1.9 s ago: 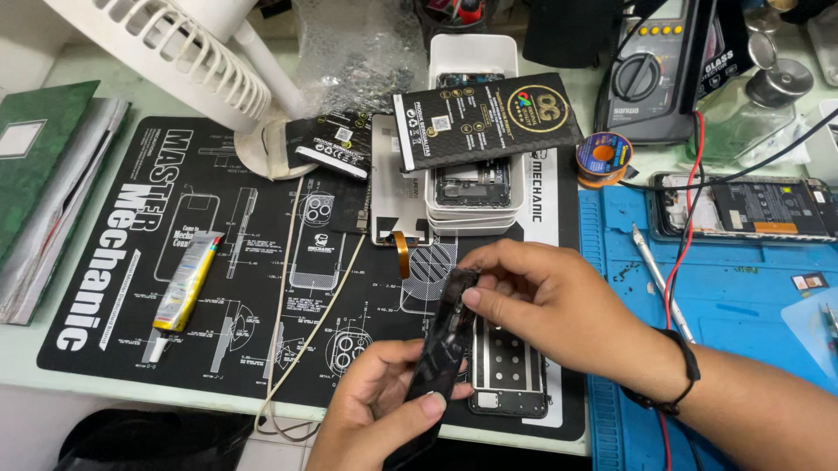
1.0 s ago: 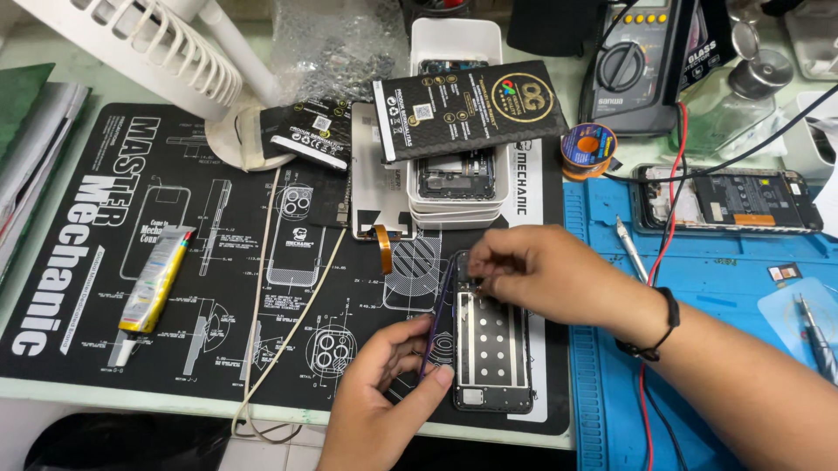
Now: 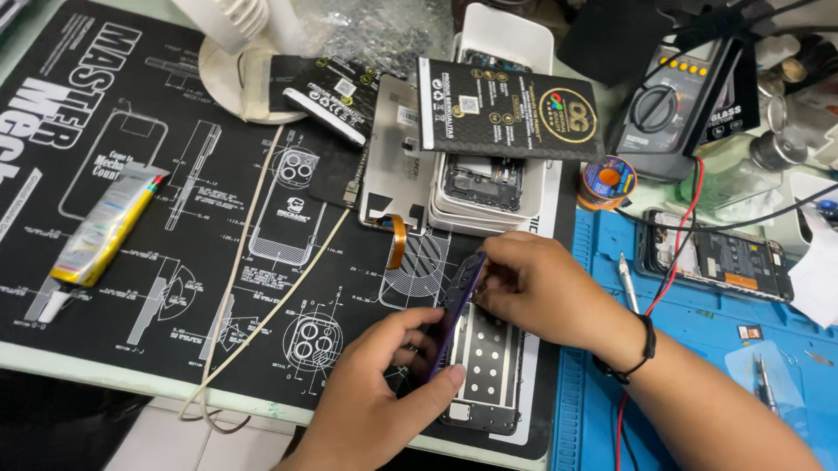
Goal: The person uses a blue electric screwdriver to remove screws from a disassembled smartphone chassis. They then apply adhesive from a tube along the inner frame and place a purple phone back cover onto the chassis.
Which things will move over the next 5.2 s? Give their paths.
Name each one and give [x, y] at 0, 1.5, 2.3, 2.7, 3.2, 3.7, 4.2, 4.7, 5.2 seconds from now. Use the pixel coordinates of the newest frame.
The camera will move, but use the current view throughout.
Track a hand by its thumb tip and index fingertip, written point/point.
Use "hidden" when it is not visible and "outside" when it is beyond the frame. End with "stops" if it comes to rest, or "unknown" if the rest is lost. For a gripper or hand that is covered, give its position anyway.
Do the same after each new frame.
purple phone back cover: [452, 321] [451, 323] [451, 337] [458, 338] [458, 337] [459, 338] [458, 337] [458, 341] [460, 344]
left hand: [460, 374]/[444, 315] [456, 378]/[438, 316] [467, 393]/[454, 324] [470, 395]/[456, 326] [470, 390]/[453, 324] [471, 393]/[455, 322] stops
right hand: [483, 298]/[485, 282] [477, 297]/[476, 276] [485, 307]/[475, 292] [490, 308]/[480, 299] [499, 305]/[494, 311] [501, 317]/[490, 310] [491, 306]/[484, 287] [491, 303]/[489, 286] [497, 305]/[485, 272]

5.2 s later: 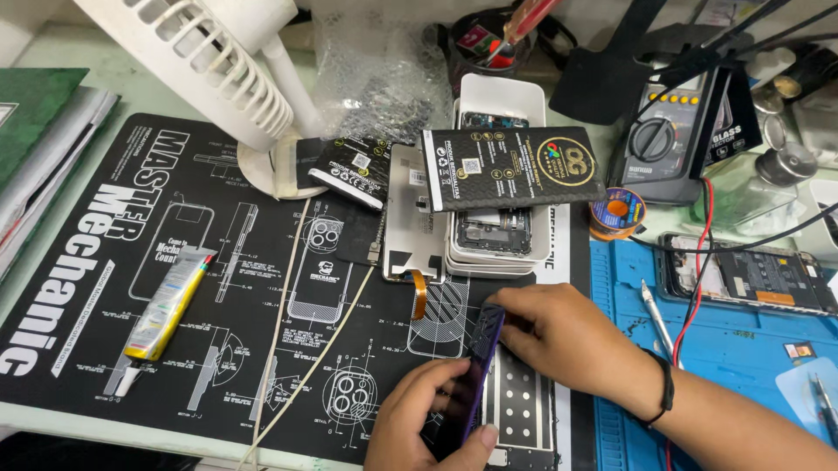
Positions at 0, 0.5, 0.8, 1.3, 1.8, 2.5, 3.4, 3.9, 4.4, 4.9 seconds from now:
right hand: [504, 338]/[490, 308] [496, 342]/[482, 327] [500, 334]/[492, 323] [494, 335]/[485, 320] [488, 333]/[485, 317] [491, 333]/[489, 309] [498, 324]/[497, 306] [501, 335]/[496, 303] [516, 358]/[498, 343] [510, 361]/[499, 346]

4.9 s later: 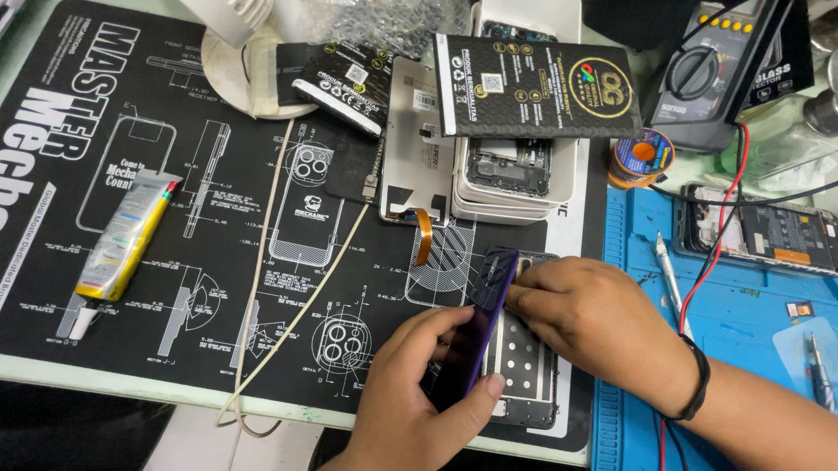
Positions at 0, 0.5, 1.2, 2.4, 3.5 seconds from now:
purple phone back cover: [477, 328] [452, 304] [438, 323] [444, 334] [448, 326]
left hand: [495, 386]/[468, 316] [460, 357]/[452, 293] [430, 347]/[420, 288] [431, 364]/[405, 326] [426, 365]/[406, 340]
right hand: [523, 320]/[512, 303] [526, 330]/[524, 304] [576, 358]/[567, 328] [745, 356]/[743, 327] [684, 321]/[666, 272]

